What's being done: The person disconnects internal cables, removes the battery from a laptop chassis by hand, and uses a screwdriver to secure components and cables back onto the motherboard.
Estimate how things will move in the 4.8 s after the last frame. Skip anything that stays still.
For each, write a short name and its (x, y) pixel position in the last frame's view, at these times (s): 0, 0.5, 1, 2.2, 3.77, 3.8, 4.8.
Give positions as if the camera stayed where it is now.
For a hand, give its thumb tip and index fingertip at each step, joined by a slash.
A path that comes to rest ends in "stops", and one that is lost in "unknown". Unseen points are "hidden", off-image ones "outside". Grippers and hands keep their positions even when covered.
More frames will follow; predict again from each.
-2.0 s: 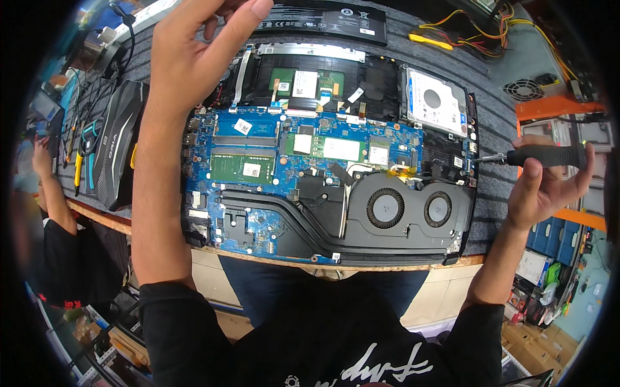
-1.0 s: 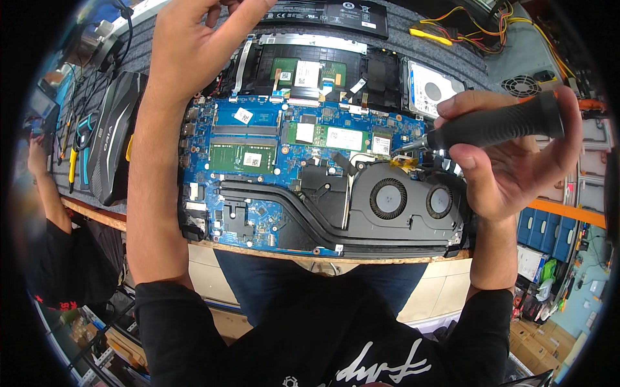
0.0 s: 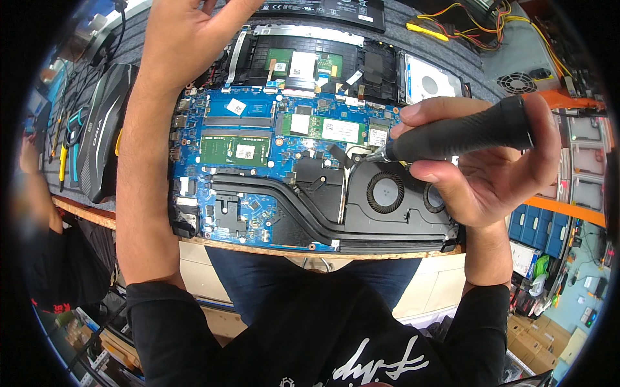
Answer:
black-handled screwdriver: (448, 136) (442, 134) (433, 139) (391, 144) (415, 116) (417, 111) (501, 219)
left hand: outside outside outside outside (316, 152)/(328, 120) (315, 152)/(319, 122) (244, 1)/outside
right hand: (421, 154)/(526, 69) (412, 155)/(502, 65) (394, 167)/(457, 66) (396, 142)/(413, 106) (472, 156)/(460, 68) (473, 155)/(462, 69) (506, 229)/(515, 206)

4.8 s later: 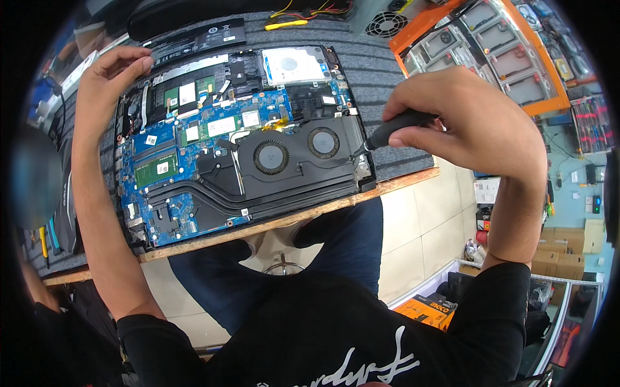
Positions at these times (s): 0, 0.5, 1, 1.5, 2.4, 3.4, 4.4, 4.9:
black-handled screwdriver: (389, 131) (368, 143) (375, 143) (383, 142) (382, 145) (379, 146) (382, 143) (376, 144)
left hand: (143, 63)/(146, 53) (130, 56)/(135, 46) (90, 69)/(89, 65) (88, 86)/(87, 83) (96, 89)/(92, 87) (94, 85)/(92, 81) (98, 82)/(99, 72) (87, 76)/(87, 72)
right hand: (399, 136)/(399, 113) (391, 150)/(395, 137) (407, 145)/(402, 125) (404, 145)/(396, 126) (417, 160)/(394, 140) (414, 165)/(392, 142) (403, 161)/(389, 135) (392, 156)/(383, 133)

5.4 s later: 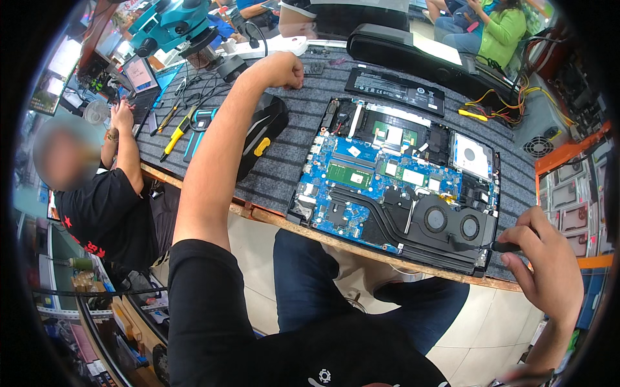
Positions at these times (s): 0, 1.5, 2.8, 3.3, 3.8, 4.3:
black-handled screwdriver: (504, 247) (514, 256) outside (525, 231) (523, 222) (523, 217)
left hand: (297, 86)/(296, 84) (427, 225)/(438, 209) (424, 202)/(419, 193) (289, 78)/(282, 78) (286, 71)/(284, 68) (290, 66)/(292, 65)
right hand: (509, 260)/(511, 241) (512, 249)/(517, 236) (542, 239)/(545, 226) (527, 220)/(528, 211) stops

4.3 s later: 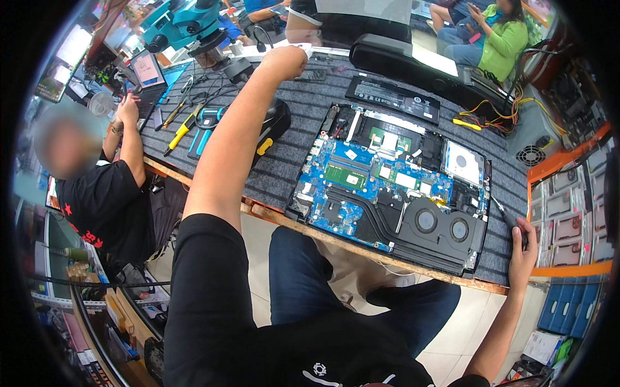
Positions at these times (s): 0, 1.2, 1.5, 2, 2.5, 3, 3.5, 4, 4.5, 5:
black-handled screwdriver: (510, 219) (504, 233) (494, 261) stops
left hand: (294, 71)/(296, 70) (290, 229)/(283, 231) (262, 294)/(251, 298) outside (286, 318)/(307, 315) (304, 305)/(315, 306) outside outside (241, 290)/(267, 283) (268, 153)/(278, 151)
right hand: (518, 228)/(518, 221) (512, 225)/(518, 214) (527, 234)/(532, 224) outside outside outside outside outside outside outside

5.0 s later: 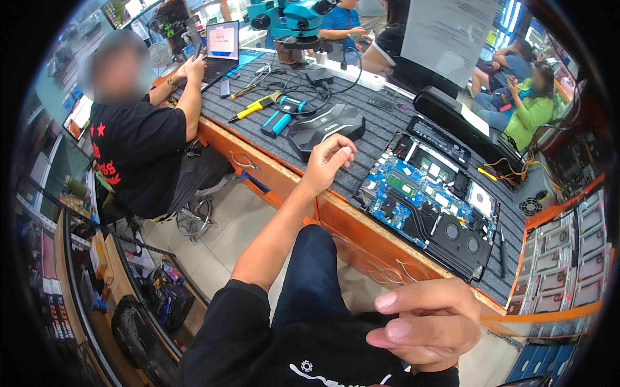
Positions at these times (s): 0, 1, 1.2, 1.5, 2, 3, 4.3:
left hand: (348, 149)/(353, 151) (354, 152)/(360, 157) (353, 150)/(360, 156) (354, 148)/(359, 154) (353, 151)/(359, 158) (387, 167)/(376, 182) (421, 339)/(405, 354)
right hand: (355, 345)/(378, 333) (363, 352)/(391, 305) (381, 361)/(381, 300) (368, 359)/(341, 323) (324, 373)/(309, 329) (442, 233)/(441, 248) (506, 260)/(512, 257)

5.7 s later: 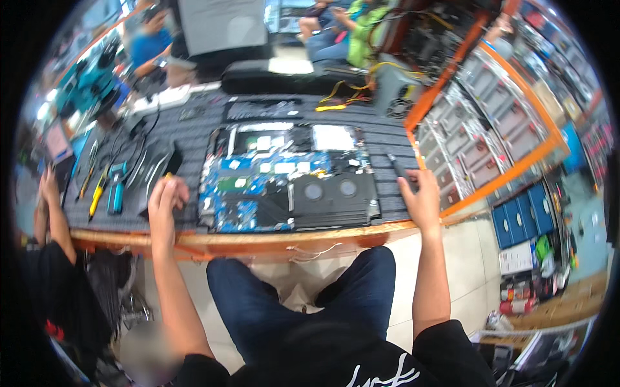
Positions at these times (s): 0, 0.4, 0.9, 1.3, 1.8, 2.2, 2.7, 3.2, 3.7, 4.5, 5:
black-handled screwdriver: (402, 173) (406, 180) (399, 182) (398, 184) (398, 186) (397, 187) (416, 178) (414, 175) (356, 128) (257, 152) (238, 157)
left hand: (172, 184)/(180, 186) (181, 177)/(189, 181) (177, 178)/(185, 181) (176, 179)/(177, 197) (166, 174)/(171, 206) (166, 176)/(171, 208) (168, 173)/(177, 199) (178, 187)/(188, 196) (195, 170)/(199, 174) (226, 94)/(230, 101) (234, 94)/(231, 104)
right hand: (402, 180)/(410, 173) (411, 181)/(417, 174) (410, 177)/(417, 169) (409, 177)/(416, 170) (409, 176)/(416, 168) (408, 177)/(415, 169) (429, 165)/(428, 160) (450, 168)/(434, 162) (422, 133)/(420, 109) (295, 167)/(293, 116) (298, 164)/(298, 114)

